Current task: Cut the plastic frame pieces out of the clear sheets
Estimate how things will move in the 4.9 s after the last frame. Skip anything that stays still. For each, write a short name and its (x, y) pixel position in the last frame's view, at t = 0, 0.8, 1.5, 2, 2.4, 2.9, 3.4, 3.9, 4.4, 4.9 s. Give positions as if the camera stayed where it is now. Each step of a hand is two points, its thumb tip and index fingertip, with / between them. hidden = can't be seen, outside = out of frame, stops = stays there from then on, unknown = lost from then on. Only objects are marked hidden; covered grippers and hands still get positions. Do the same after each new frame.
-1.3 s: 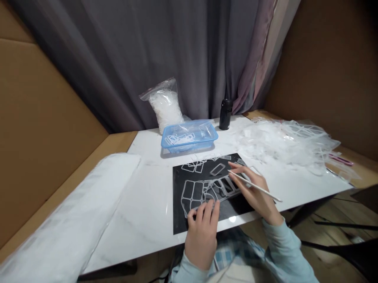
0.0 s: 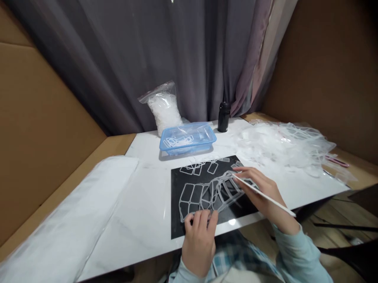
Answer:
white craft knife: (263, 195) (255, 202) (258, 192) (257, 206) (258, 215) (252, 220) (293, 190) (254, 184) (233, 195) (230, 203)
left hand: (203, 233)/(217, 212) (205, 229)/(222, 209) (205, 229)/(222, 209) (206, 228)/(225, 207) (206, 229)/(224, 207) (206, 229)/(224, 208) (205, 231)/(224, 208) (217, 228)/(220, 210) (221, 217)/(212, 201) (216, 215)/(211, 201)
right hand: (238, 180)/(236, 181) (234, 200)/(231, 201) (234, 186)/(230, 187) (234, 206)/(231, 207) (234, 211)/(230, 214) (231, 206)/(224, 206) (273, 171)/(273, 165) (228, 178)/(226, 177) (215, 196)/(211, 195) (211, 198)/(208, 200)

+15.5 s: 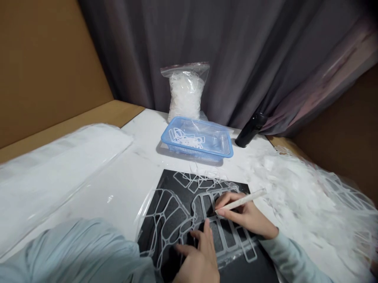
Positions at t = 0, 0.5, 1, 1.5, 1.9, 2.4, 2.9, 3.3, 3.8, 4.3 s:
white craft knife: (240, 202) (241, 222) (240, 254) (242, 255) (241, 214) (243, 260) (289, 209) (259, 202) (245, 208) (247, 248)
clear sheet of plastic frames: hidden (196, 226) (197, 224) (197, 222) (198, 224) (198, 223) (200, 225) (200, 219) (198, 220) (197, 219)
right hand: (219, 212)/(218, 211) (217, 223)/(212, 224) (213, 228)/(206, 226) (214, 229)/(207, 226) (216, 217)/(215, 224) (215, 230)/(206, 228) (260, 180)/(258, 173) (232, 201)/(229, 202) (223, 215)/(222, 219) (222, 225)/(214, 224)

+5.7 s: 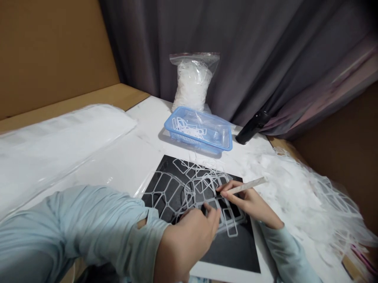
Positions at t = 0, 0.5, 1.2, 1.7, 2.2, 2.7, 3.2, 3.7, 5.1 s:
white craft knife: (243, 187) (243, 188) (240, 206) (250, 194) (303, 186) (248, 186) (247, 192) (245, 197) (269, 188)
left hand: (190, 272)/(214, 221) outside/(212, 216) outside/(216, 218) (185, 271)/(215, 219) (186, 280)/(217, 220) (220, 268)/(214, 204) (224, 249)/(224, 210) (222, 258)/(221, 207) (216, 237)/(213, 208)
right hand: (223, 191)/(222, 196) (223, 192)/(221, 196) (220, 199)/(216, 203) (231, 185)/(226, 185) (268, 168)/(266, 170) (230, 190)/(228, 193) (230, 193)/(228, 197) (228, 196)/(225, 198) (242, 184)/(237, 184)

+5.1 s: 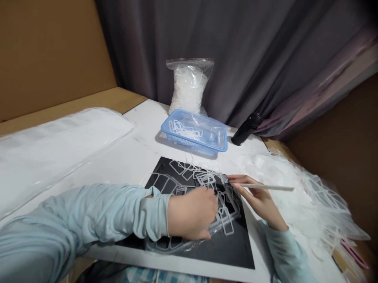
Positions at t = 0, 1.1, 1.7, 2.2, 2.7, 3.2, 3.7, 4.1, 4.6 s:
white craft knife: (261, 186) (243, 260) (227, 281) (292, 246) (254, 254) (250, 259) (239, 277) (278, 249) (273, 232)
clear sheet of plastic frames: (189, 197) (184, 216) (184, 217) (184, 215) (183, 216) (180, 214) (180, 215) (178, 214) (181, 216)
left hand: (212, 236)/(209, 207) (183, 265)/(213, 263) (184, 263)/(209, 257) (186, 263)/(215, 260) (195, 264)/(220, 253) (196, 257)/(209, 242) (195, 259)/(206, 244) (196, 261)/(208, 242) (199, 262)/(207, 236)
right hand: (236, 183)/(231, 183) (212, 244)/(205, 243) (209, 232)/(201, 225) (262, 194)/(267, 185) (222, 236)/(217, 232) (219, 241)/(213, 234) (213, 238)/(205, 230) (251, 204)/(252, 194) (241, 205)/(240, 199)

